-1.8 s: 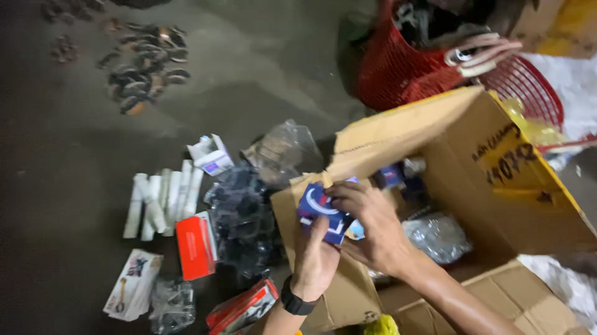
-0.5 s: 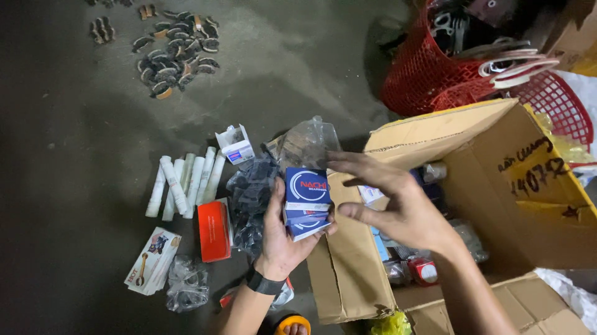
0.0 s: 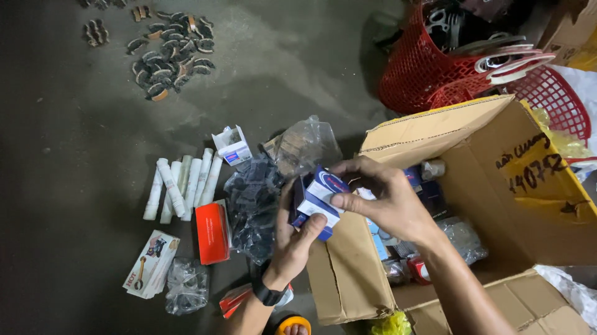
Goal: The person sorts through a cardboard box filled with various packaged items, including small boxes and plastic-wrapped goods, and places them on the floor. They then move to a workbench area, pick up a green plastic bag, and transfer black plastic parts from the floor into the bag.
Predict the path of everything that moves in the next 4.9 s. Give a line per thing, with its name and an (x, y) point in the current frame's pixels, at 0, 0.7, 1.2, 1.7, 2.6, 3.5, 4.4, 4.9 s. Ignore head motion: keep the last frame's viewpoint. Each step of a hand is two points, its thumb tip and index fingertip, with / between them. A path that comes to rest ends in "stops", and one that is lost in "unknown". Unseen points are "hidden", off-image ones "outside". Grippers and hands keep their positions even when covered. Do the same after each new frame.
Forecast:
stack of small blue bearing boxes: (318, 200) (316, 203) (313, 200) (316, 202) (318, 186) (304, 189) (301, 202) (300, 202)
left hand: (319, 217)/(305, 178) (322, 219)/(308, 174) (322, 225)/(297, 173) (301, 221)/(301, 176) (292, 222)/(296, 200) (290, 208)/(295, 190) (293, 211)/(276, 191) (241, 199)/(273, 169)
right hand: (335, 202)/(333, 175) (341, 227)/(326, 181) (327, 225)/(320, 185) (333, 217)/(326, 178) (335, 187)/(335, 155) (313, 199)/(318, 173) (320, 225)/(313, 185) (313, 223)/(311, 182)

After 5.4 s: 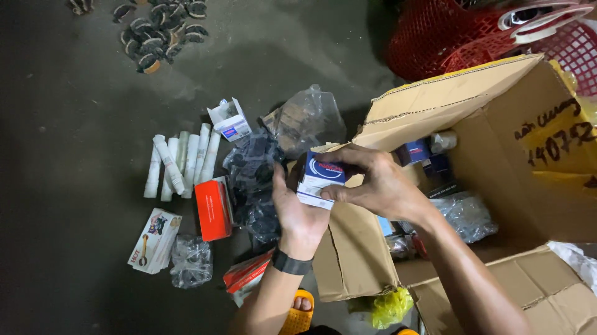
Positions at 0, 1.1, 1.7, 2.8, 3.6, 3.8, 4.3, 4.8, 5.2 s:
stack of small blue bearing boxes: (320, 179) (318, 185) (331, 194) (321, 180) (306, 176) (319, 168) (370, 179) (357, 194) (352, 192)
left hand: (276, 163)/(310, 150) (269, 172)/(297, 157) (298, 169)/(321, 170) (296, 160)/(317, 158) (270, 170)/(293, 159) (289, 162)/(311, 145) (368, 168)/(368, 163) (352, 188)/(354, 175) (345, 188)/(348, 173)
right hand: (326, 198)/(319, 156) (332, 200)/(322, 164) (339, 215)/(323, 167) (306, 191)/(318, 160) (313, 177)/(309, 169) (330, 169)/(333, 150) (453, 111)/(461, 109) (410, 145)/(403, 152) (410, 140)/(403, 159)

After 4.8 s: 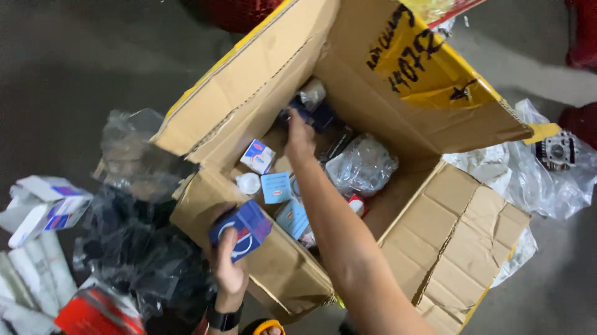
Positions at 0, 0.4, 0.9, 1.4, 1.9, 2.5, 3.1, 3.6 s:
stack of small blue bearing boxes: (241, 231) (235, 229) (233, 226) (233, 228) (223, 228) (181, 259) (168, 273) (167, 271)
larger plain blue bearing box: (295, 114) (287, 113) (282, 141) (355, 135) (260, 238) (198, 257) (161, 269) (165, 263)
left hand: (229, 231)/(227, 207) (222, 233)/(221, 206) (222, 228)/(218, 211) (224, 223)/(225, 207) (182, 237)/(210, 210) (178, 280)/(167, 220) (125, 268)/(166, 228) (126, 289)/(143, 237)
right hand: (289, 109)/(288, 118) (285, 107)/(292, 125) (273, 147)/(292, 150) (351, 135)/(356, 117) (260, 253)/(257, 215) (181, 288)/(203, 251) (158, 280)/(168, 218) (155, 276)/(160, 244)

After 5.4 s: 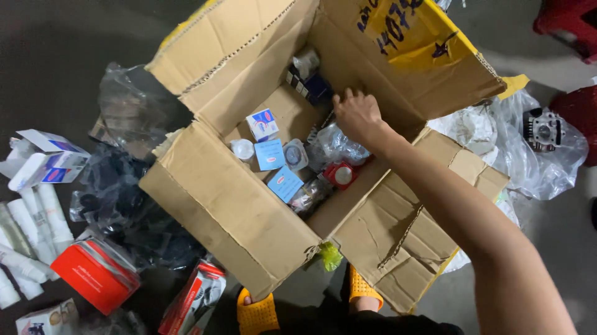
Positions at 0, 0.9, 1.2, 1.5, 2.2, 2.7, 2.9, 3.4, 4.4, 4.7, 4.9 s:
small plastic packet with dark part: (318, 89) (318, 89) (318, 89) (318, 89) (309, 117) (268, 151) (257, 147) (249, 138) (247, 133) stops
small wrapped metal piston: (306, 62) (306, 62) (306, 62) (306, 62) (306, 62) (306, 62) (306, 62) (309, 79) hidden hidden hidden
right hand: (345, 113)/(341, 100) (312, 150)/(309, 152) (302, 158)/(299, 152) (313, 108)/(312, 103) (317, 116)/(321, 107) (285, 155)/(272, 142) (317, 107)/(310, 98) (310, 95)/(310, 70) (311, 107)/(312, 91) (313, 93)/(314, 78) (314, 81)/(305, 64)

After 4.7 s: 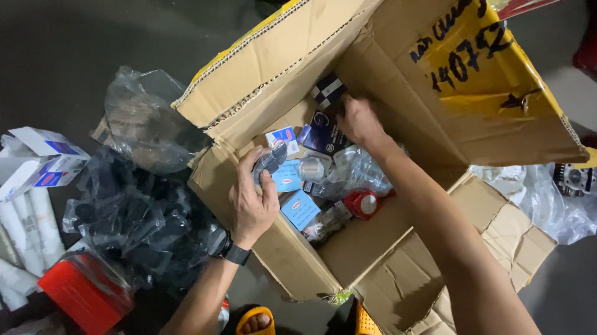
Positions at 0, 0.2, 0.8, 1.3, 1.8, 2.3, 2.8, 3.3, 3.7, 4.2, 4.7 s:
bunch of navy boxes with white ends: (328, 91) (324, 93) (336, 108) outside outside outside outside outside outside outside outside
small plastic packet with dark part: (270, 162) (272, 157) (257, 192) outside hidden hidden hidden hidden hidden hidden hidden
left hand: (264, 170)/(255, 148) (266, 173)/(258, 149) (263, 173)/(255, 148) (274, 209)/(282, 193) (277, 281)/(265, 202) outside/(179, 321) outside outside/(176, 308) outside/(181, 329) outside/(180, 306) outside/(226, 259)
right hand: (335, 114)/(337, 99) (337, 101)/(329, 82) (345, 130)/(348, 95) (362, 282)/(384, 223) (264, 296)/(270, 267) (226, 334)/(213, 313) (208, 332)/(242, 291) (224, 311)/(266, 270) (256, 299)/(282, 226) (282, 321)/(269, 241) (247, 310)/(257, 226)

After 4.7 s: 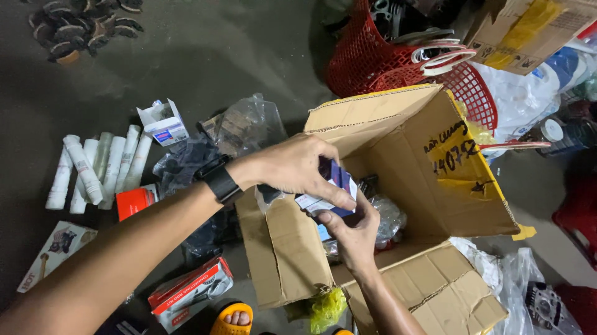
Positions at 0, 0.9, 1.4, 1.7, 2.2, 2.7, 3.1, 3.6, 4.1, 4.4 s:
bunch of navy boxes with white ends: (329, 192) (323, 203) (296, 205) (182, 216) hidden hidden hidden hidden hidden hidden
small plastic packet with dark part: (267, 196) (269, 208) (243, 220) hidden hidden hidden (248, 218) (332, 195) (318, 182) hidden
clear plastic bag with blue gasket: (387, 219) (387, 219) (387, 219) (387, 219) (387, 219) (387, 219) (379, 217) (356, 187) (343, 163) (340, 165)
left hand: (344, 207)/(325, 181) (340, 200)/(342, 193) (303, 223)/(313, 183) (187, 241)/(187, 198) outside/(124, 330) (226, 313)/(229, 288) (318, 242)/(319, 224) (331, 197)/(334, 189) (315, 167)/(315, 162) (357, 176)/(345, 140)
right hand: (322, 213)/(332, 184) (309, 218)/(345, 174) (297, 228)/(311, 180) (320, 225)/(324, 180) (339, 219)/(336, 189) (406, 201)/(410, 183) (388, 211)/(393, 193) (383, 173)/(385, 169) (363, 157)/(365, 151) (355, 161)/(356, 155)

